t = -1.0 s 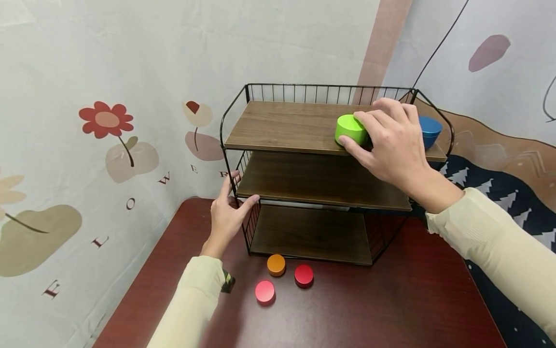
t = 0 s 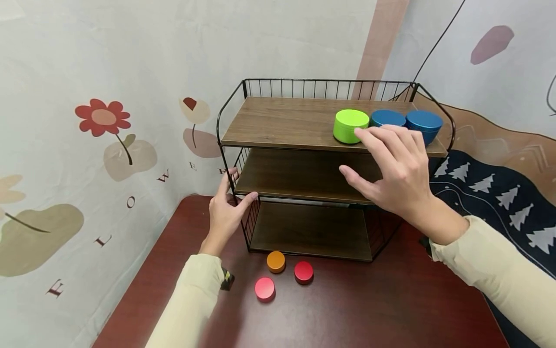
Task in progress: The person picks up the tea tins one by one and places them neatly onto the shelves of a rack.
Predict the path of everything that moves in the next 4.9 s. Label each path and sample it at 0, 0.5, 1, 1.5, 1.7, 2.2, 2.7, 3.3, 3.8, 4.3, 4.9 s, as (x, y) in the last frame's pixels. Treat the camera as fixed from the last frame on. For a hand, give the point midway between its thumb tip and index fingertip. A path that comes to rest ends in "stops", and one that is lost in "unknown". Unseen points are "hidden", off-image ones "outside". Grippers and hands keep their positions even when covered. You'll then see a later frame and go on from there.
right hand: (343, 149) (330, 187) (315, 218) (308, 244) (305, 250) (298, 266) (294, 273) (292, 275) stops

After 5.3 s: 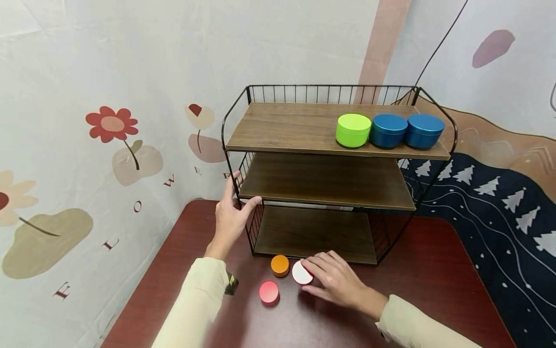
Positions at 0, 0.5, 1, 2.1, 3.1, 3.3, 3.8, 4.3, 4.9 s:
red round tea tin: (303, 273) (302, 263) (302, 245) (309, 180) (314, 135) (316, 130) stops
right hand: (295, 277) (293, 267) (293, 247) (301, 180) (305, 134) (307, 130) (309, 128) (307, 129) (317, 137)

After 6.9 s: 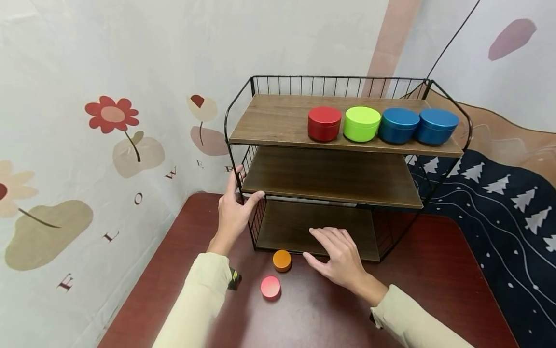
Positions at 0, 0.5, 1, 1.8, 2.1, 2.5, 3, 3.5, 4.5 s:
right hand: (300, 242) (292, 252) (284, 259) (273, 263) (271, 264) (273, 264) (272, 263) (272, 264) (275, 267)

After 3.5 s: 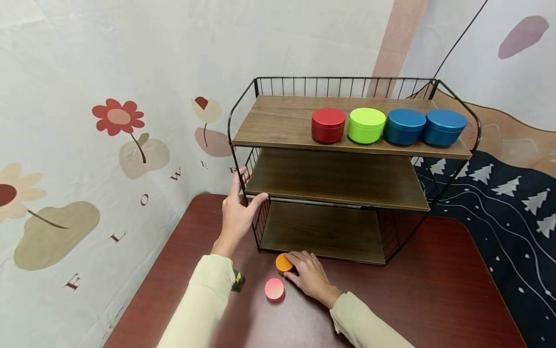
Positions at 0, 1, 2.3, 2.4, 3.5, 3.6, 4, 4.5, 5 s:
orange round tea tin: (284, 263) (286, 266) (287, 254) (286, 248) (277, 194) (277, 187) (279, 157) (285, 125) (287, 124)
right hand: (276, 266) (279, 269) (280, 257) (279, 251) (271, 196) (271, 188) (274, 159) (278, 127) (278, 124)

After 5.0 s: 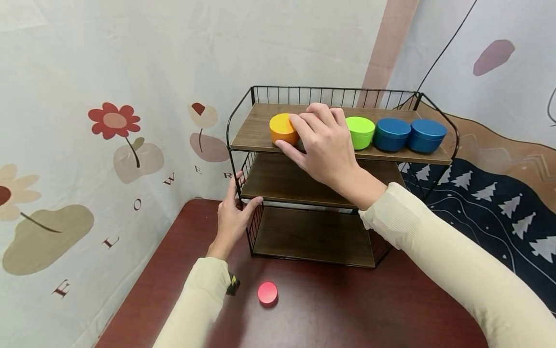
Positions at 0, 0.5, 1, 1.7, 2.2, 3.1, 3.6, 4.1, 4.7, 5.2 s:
right hand: (276, 130) (277, 131) (279, 140) (283, 184) (279, 207) (268, 249) (264, 271) (260, 290) (258, 295) (258, 296)

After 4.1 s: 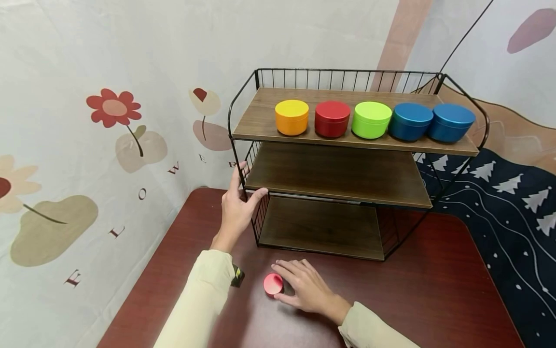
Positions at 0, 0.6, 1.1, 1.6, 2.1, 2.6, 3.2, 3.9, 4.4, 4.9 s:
red round tea tin: (274, 285) (274, 285) (273, 286) (275, 288) (276, 286) (277, 275) (273, 253) (262, 231) (257, 204) (247, 163)
right hand: (265, 283) (263, 288) (263, 289) (265, 289) (267, 288) (269, 276) (264, 254) (256, 232) (250, 204) (243, 161)

